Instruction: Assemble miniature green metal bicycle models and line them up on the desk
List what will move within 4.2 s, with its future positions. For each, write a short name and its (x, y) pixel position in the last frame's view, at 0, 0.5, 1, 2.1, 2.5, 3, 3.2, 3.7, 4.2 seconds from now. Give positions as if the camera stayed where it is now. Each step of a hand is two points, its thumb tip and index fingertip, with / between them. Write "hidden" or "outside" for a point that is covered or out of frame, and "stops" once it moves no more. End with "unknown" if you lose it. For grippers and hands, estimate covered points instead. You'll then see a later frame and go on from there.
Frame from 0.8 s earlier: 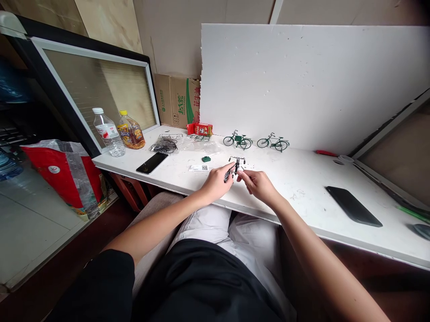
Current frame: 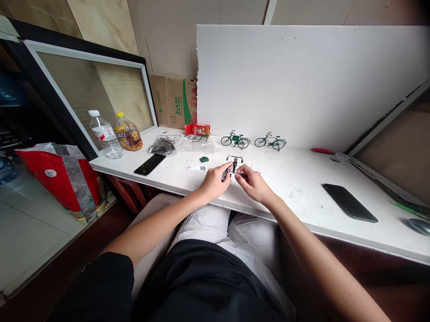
left hand: (228, 174)/(235, 162) (227, 173)/(235, 162) (228, 175)/(236, 165) (228, 177)/(236, 168) stops

